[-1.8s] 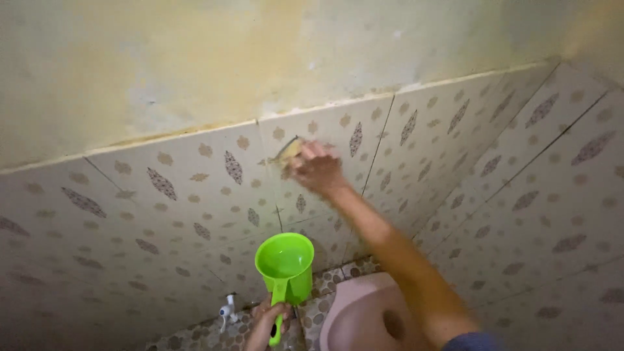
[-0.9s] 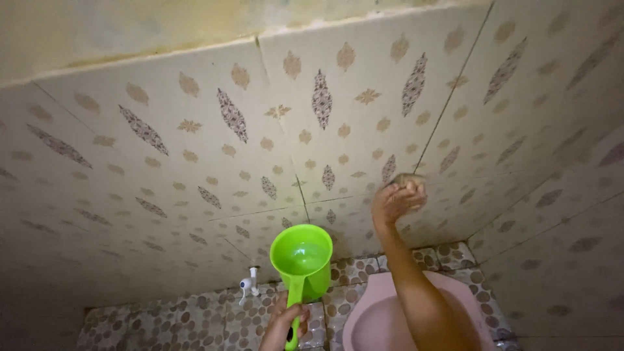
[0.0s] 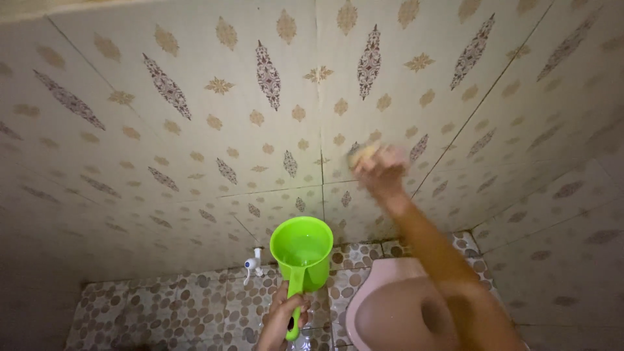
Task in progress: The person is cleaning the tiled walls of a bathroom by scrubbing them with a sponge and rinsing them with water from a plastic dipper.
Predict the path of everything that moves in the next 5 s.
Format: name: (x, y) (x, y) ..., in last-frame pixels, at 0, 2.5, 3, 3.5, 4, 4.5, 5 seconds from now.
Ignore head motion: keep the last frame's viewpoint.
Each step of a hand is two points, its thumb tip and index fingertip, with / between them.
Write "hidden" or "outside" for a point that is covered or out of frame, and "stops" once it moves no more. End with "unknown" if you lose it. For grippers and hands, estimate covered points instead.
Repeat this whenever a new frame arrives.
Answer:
green plastic dipper: (301, 255) (304, 264) (296, 269) (291, 277) (290, 275) (311, 275) (331, 263)
yellow scrubbing sponge: (365, 156) (391, 216) (378, 200) (329, 218) (348, 211) (367, 155) (451, 125)
left hand: (306, 299)/(303, 291) (309, 299)/(305, 296) (303, 302)/(298, 299) (298, 309)/(295, 306) (298, 309)/(295, 300) (316, 315)/(314, 308) (331, 303)/(330, 292)
right hand: (368, 151)/(374, 159) (396, 222)/(406, 221) (385, 202)/(389, 201) (346, 218)/(338, 218) (347, 214)/(349, 213) (366, 161)/(376, 167) (444, 139)/(444, 136)

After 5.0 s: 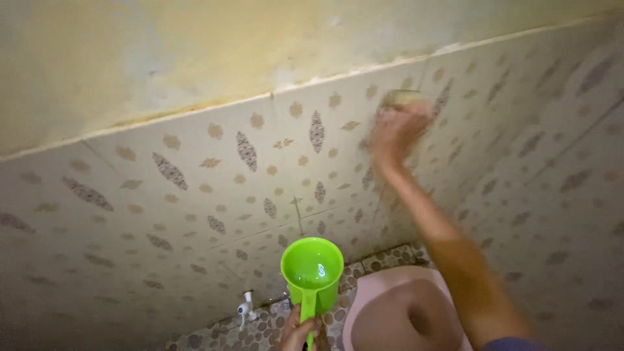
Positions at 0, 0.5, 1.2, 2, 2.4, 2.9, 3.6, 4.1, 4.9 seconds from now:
green plastic dipper: (312, 276) (350, 243) (450, 191) (441, 206) (428, 210) (431, 199) (405, 227) (392, 241) (374, 260)
yellow scrubbing sponge: (403, 100) outside outside outside (519, 112) outside outside (422, 121) (408, 63)
left hand: (320, 321)/(316, 310) (368, 304)/(360, 292) (481, 243)/(467, 236) (471, 257)/(459, 251) (455, 256)/(447, 251) (461, 247)/(449, 246) (436, 276)/(424, 275) (420, 286)/(411, 285) (402, 304)/(393, 305)
right hand: (399, 115)/(399, 113) outside outside outside (525, 101)/(525, 116) outside (512, 16)/(534, 6) (425, 124)/(431, 113) (409, 67)/(417, 77)

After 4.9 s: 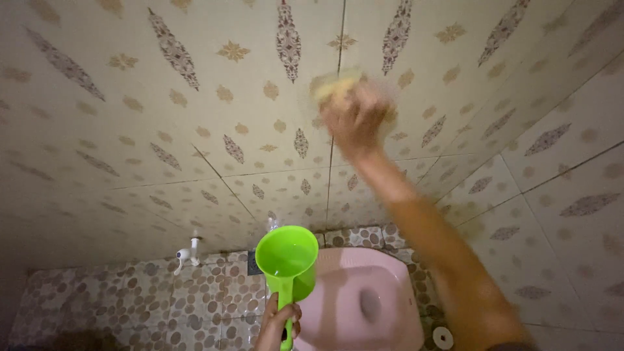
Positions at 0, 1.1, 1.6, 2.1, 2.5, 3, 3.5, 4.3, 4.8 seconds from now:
green plastic dipper: (288, 264) (284, 258) (307, 249) (315, 247) (324, 248) (338, 242) (315, 251) (297, 257) (295, 264)
yellow scrubbing sponge: (336, 89) (316, 180) (456, 162) (415, 181) (361, 192) (457, 175) (409, 190) (366, 192) (356, 206)
left hand: (297, 309)/(290, 307) (295, 297)/(290, 294) (314, 288)/(308, 284) (321, 283)/(316, 280) (330, 285)/(324, 282) (341, 278)/(337, 275) (322, 285)/(317, 282) (305, 290)/(302, 287) (303, 296)/(299, 293)
right hand: (339, 92)/(341, 107) (317, 192)/(323, 181) (438, 170)/(461, 167) (404, 187)/(417, 181) (362, 199)/(368, 194) (449, 177)/(466, 178) (422, 189)/(428, 199) (371, 193)/(378, 199) (371, 202)/(363, 204)

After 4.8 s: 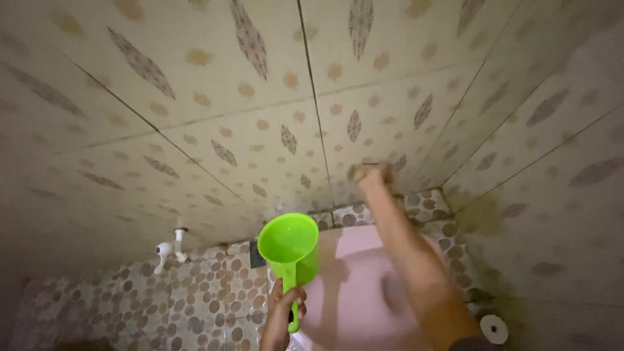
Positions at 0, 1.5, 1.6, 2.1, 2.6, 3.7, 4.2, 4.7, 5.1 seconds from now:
green plastic dipper: (290, 251) (506, 202) (533, 195) (554, 184) (467, 201) outside outside hidden hidden
yellow scrubbing sponge: (369, 173) hidden hidden hidden outside hidden outside hidden hidden
left hand: (303, 294)/(298, 290) (553, 348)/(514, 316) outside/(540, 318) outside/(577, 313) (505, 294)/(483, 282) outside outside unknown

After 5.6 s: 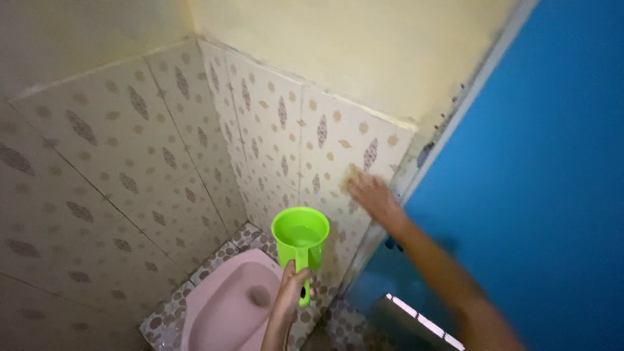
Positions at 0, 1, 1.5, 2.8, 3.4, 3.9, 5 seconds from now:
green plastic dipper: (300, 240) (274, 258) (254, 245) (211, 230) (220, 250) (222, 256) (223, 245)
yellow scrubbing sponge: (350, 176) (320, 121) (298, 188) (237, 150) (239, 184) (257, 210) (257, 161)
left hand: (311, 275)/(305, 272) (285, 291)/(283, 283) (258, 272)/(253, 265) (225, 249)/(223, 247) (232, 269)/(231, 266) (236, 271)/(234, 270) (233, 266)/(234, 263)
right hand: (370, 197)/(349, 186) (331, 138)/(320, 140) (311, 195)/(294, 192) (253, 164)/(233, 154) (241, 188)/(237, 188) (259, 215)/(255, 212) (268, 171)/(255, 168)

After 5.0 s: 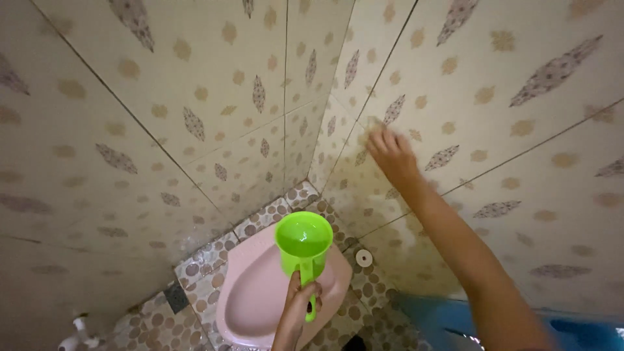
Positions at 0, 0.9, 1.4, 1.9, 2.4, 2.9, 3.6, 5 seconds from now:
green plastic dipper: (303, 248) (296, 251) (296, 250) (294, 255) (312, 270) (350, 300) (379, 316) outside
yellow scrubbing sponge: (375, 129) (379, 221) (352, 170) (338, 176) (384, 252) (424, 168) (465, 247) (545, 342)
left hand: (317, 287)/(315, 278) (307, 286)/(304, 284) (306, 284)/(301, 280) (305, 289)/(301, 282) (324, 307)/(321, 297) (371, 346)/(343, 322) outside/(389, 347) outside
right hand: (387, 148)/(371, 140) (389, 226)/(371, 222) (353, 187)/(339, 179) (341, 190)/(329, 181) (387, 253)/(384, 254) (429, 186)/(420, 184) (465, 259)/(465, 253) (554, 340)/(551, 326)

